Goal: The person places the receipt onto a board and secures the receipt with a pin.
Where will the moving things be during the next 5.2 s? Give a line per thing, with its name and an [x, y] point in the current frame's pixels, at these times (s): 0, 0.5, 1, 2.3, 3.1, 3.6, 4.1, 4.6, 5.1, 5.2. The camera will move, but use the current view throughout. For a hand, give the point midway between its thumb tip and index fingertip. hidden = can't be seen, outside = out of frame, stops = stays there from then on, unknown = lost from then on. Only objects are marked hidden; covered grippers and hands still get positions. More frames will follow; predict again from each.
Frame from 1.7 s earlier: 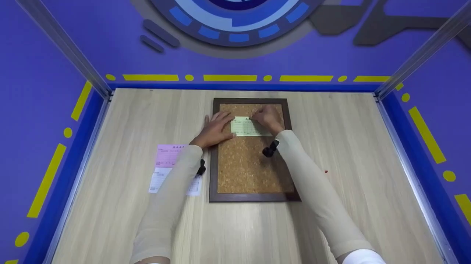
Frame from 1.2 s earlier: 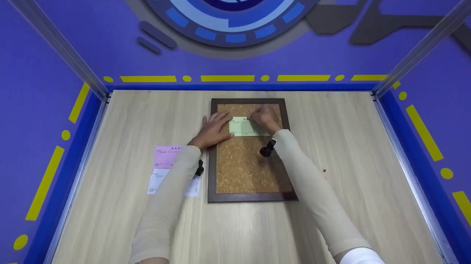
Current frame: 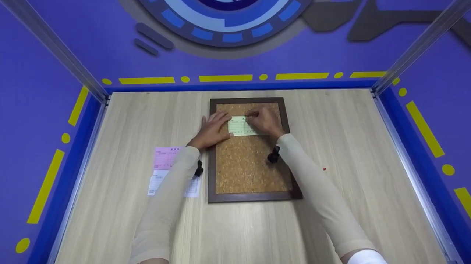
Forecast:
right hand: [250, 121] [250, 120] [250, 120] [250, 120] [263, 117] [271, 124] [276, 131] [279, 135] [283, 137] [284, 137]

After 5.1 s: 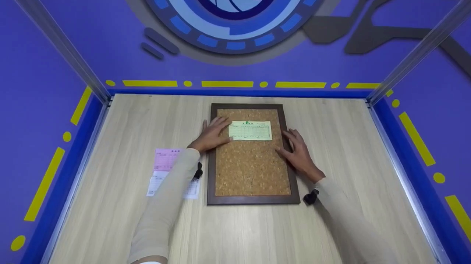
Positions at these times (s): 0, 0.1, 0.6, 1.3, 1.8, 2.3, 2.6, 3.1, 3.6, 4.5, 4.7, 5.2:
left hand: [235, 132] [235, 132] [234, 132] [234, 132] [234, 132] [235, 132] [234, 132] [231, 132] [226, 136] [209, 143] [204, 143] [192, 146]

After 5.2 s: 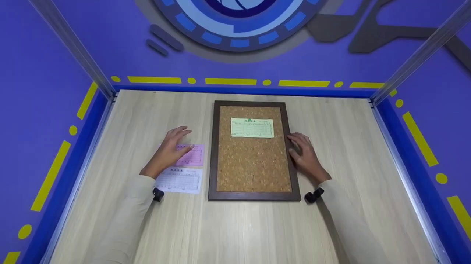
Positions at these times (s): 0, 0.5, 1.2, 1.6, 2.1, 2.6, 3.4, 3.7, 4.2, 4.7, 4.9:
left hand: [195, 142] [185, 143] [176, 147] [170, 150] [165, 150] [164, 151] [163, 149] [163, 149] [163, 146] [165, 143] [165, 142]

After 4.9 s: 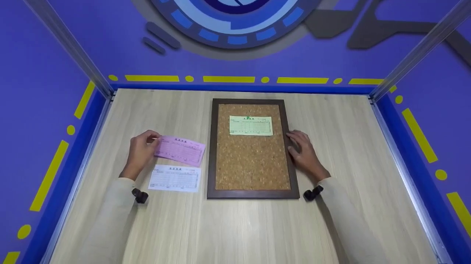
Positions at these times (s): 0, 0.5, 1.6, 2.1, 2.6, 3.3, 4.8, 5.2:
pink receipt: [180, 150] [181, 148] [185, 140] [187, 138] [189, 136] [199, 137] [224, 139] [230, 139]
left hand: [163, 141] [165, 139] [167, 135] [169, 135] [169, 133] [180, 133] [205, 135] [210, 134]
right hand: [290, 143] [290, 142] [289, 142] [288, 142] [285, 142] [277, 144] [261, 147] [256, 147]

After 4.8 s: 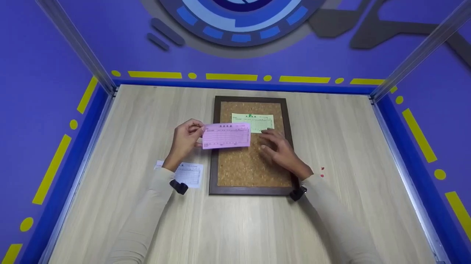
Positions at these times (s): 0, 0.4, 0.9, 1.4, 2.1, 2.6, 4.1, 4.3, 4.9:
pink receipt: [227, 136] [233, 136] [237, 136] [244, 137] [248, 139] [251, 139] stops
left hand: [208, 131] [213, 131] [217, 130] [223, 132] [228, 133] [231, 134] stops
right hand: [263, 144] [258, 144] [261, 149] [268, 151] [272, 153] [274, 154] stops

